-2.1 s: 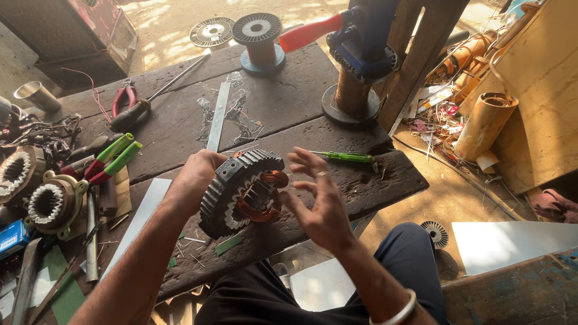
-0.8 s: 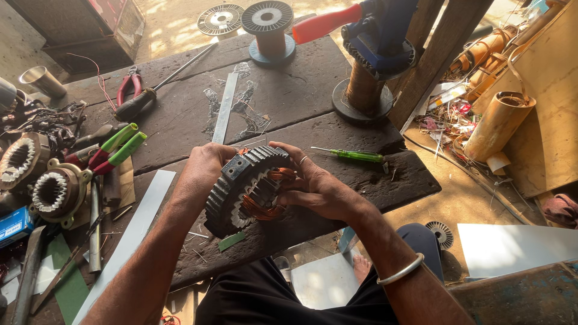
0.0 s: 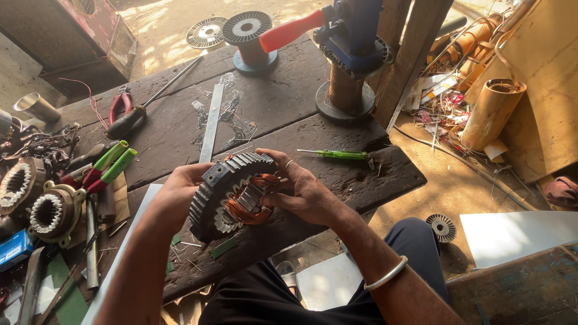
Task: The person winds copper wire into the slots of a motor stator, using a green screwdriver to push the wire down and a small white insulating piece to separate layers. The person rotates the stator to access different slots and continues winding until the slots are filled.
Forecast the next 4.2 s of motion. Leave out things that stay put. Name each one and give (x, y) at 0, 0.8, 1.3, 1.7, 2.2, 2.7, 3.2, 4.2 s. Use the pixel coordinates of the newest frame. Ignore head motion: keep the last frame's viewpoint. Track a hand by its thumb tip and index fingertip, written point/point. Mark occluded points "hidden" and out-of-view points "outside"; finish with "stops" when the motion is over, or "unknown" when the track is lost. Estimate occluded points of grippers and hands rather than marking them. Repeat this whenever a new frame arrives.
dark ribbed motor stator with copper coils: (234, 196) (228, 200) (227, 206) (219, 226) (221, 210) stops
left hand: (227, 183)/(233, 171) (232, 248)/(230, 224) (238, 246)/(233, 218) (243, 269)/(224, 228) (244, 274)/(230, 210) (208, 225)/(216, 209) (217, 220)/(218, 209) (216, 209)/(216, 191)
right hand: (264, 201)/(260, 150) (248, 236)/(250, 209) (248, 234)/(250, 223) (235, 236)/(244, 228) (239, 224)/(251, 217) (238, 221)/(246, 214) (268, 225)/(268, 218) (248, 236)/(230, 209)

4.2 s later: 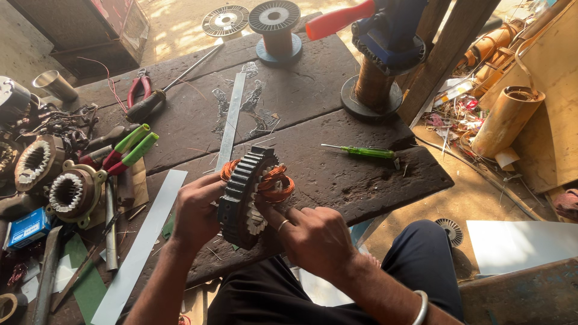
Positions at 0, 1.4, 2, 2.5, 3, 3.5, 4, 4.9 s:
dark ribbed motor stator with copper coils: (249, 197) (245, 198) (249, 179) (230, 209) (247, 212) (235, 209) (243, 206) (244, 206)
left hand: (243, 196)/(243, 177) (257, 276)/(236, 206) (233, 187)/(243, 186) (226, 258)/(223, 222) (243, 255)/(238, 205) (235, 247)/(230, 229) (240, 245)/(229, 234) (239, 247)/(235, 222)
right hand: (274, 224)/(259, 196) (281, 212)/(273, 189) (264, 217)/(272, 200) (263, 237)/(263, 216) (267, 226)/(273, 224) (264, 229)/(270, 221) (252, 245)/(263, 218) (256, 241)/(272, 230)

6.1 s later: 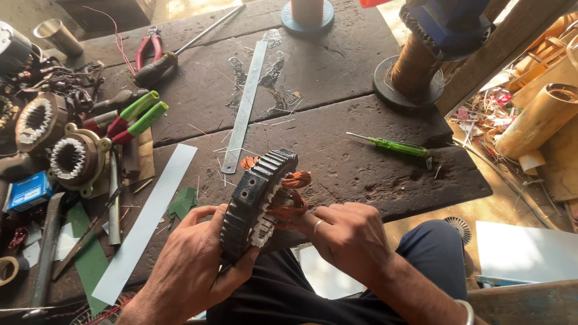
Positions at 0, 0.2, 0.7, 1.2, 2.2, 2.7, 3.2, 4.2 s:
left hand: (253, 253)/(245, 211) (252, 248)/(244, 220) (258, 254)/(252, 227) (255, 249)/(250, 224) (270, 273)/(267, 221) (268, 286)/(268, 213) (272, 279)/(269, 227) (244, 219)/(241, 209)
right hand: (299, 223)/(285, 200) (298, 222)/(288, 202) (283, 224)/(282, 215) (287, 214)/(288, 202) (285, 232)/(286, 194) (279, 239)/(279, 217) (284, 230)/(297, 220) (279, 222)/(288, 216)

